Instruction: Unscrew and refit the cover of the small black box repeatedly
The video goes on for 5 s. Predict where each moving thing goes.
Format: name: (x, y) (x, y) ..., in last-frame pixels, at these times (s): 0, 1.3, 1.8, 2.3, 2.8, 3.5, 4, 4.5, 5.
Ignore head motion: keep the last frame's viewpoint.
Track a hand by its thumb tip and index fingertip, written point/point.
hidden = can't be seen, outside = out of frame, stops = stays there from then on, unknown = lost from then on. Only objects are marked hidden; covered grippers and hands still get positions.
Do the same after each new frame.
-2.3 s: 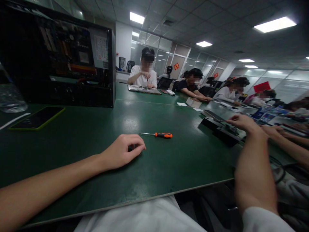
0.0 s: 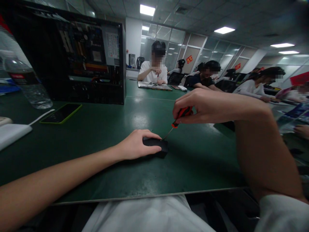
orange and black screwdriver: (176, 123) (172, 120) (163, 127) (169, 131) (176, 145) (173, 145) (175, 139) (170, 138) (171, 135)
left hand: (161, 150)/(163, 141) (157, 154)/(159, 137) (154, 154)/(156, 141) (151, 154)/(154, 144) (158, 155)/(160, 144) (159, 155)/(159, 144) (160, 156)/(162, 142) (158, 149)/(157, 138) (157, 146)/(156, 135)
right hand: (178, 122)/(176, 121) (173, 119)/(170, 119) (165, 125)/(162, 127) (175, 134)/(168, 133) (181, 148)/(173, 148) (177, 146)/(169, 145) (178, 142)/(172, 140) (171, 142)/(166, 141) (174, 137)/(169, 135)

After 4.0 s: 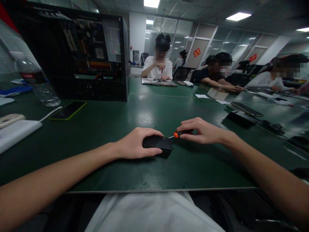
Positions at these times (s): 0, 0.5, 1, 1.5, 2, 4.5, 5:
orange and black screwdriver: (177, 135) (172, 134) (173, 131) (167, 130) (166, 129) (166, 126) (166, 126)
small black box with green circuit board: (158, 145) (157, 139) (155, 137) (156, 138) (156, 138) (153, 141) (153, 141)
flat black box cover: (158, 142) (157, 136) (155, 134) (156, 135) (156, 135) (134, 129) (134, 129)
smartphone in green case: (69, 110) (69, 110) (69, 110) (69, 110) (69, 110) (76, 105) (73, 107)
left hand: (161, 152)/(164, 138) (159, 145)/(159, 134) (158, 142)/(157, 131) (159, 144)/(159, 132) (159, 144)/(158, 132) (79, 108)/(75, 94) unknown
right hand: (180, 138)/(175, 136) (174, 138)/(169, 137) (176, 134)/(171, 131) (172, 134)/(165, 132) (170, 134)/(163, 131) (158, 149)/(151, 133) (158, 149)/(151, 134)

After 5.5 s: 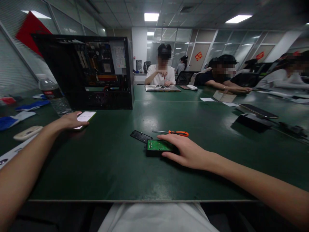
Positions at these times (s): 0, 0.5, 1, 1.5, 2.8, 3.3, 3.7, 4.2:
small black box with green circuit board: (161, 148) (279, 121) (292, 139) (290, 141) stops
flat black box cover: (141, 137) (141, 137) (142, 137) (163, 150) outside (305, 139) (298, 135) (288, 132)
left hand: (92, 120)/(82, 113) (134, 132)/(134, 117) (144, 136)/(142, 135) (158, 150)/(164, 151) (156, 160)/(166, 153) (157, 161)/(166, 159) (157, 162)/(164, 163) (157, 163)/(163, 165)
right hand: (163, 156)/(156, 139) (272, 125)/(278, 116) (272, 128)/(274, 124) (162, 148)/(161, 161) (305, 141)/(303, 137) (293, 138)/(294, 137) (293, 137)/(291, 136) (288, 132)/(288, 132)

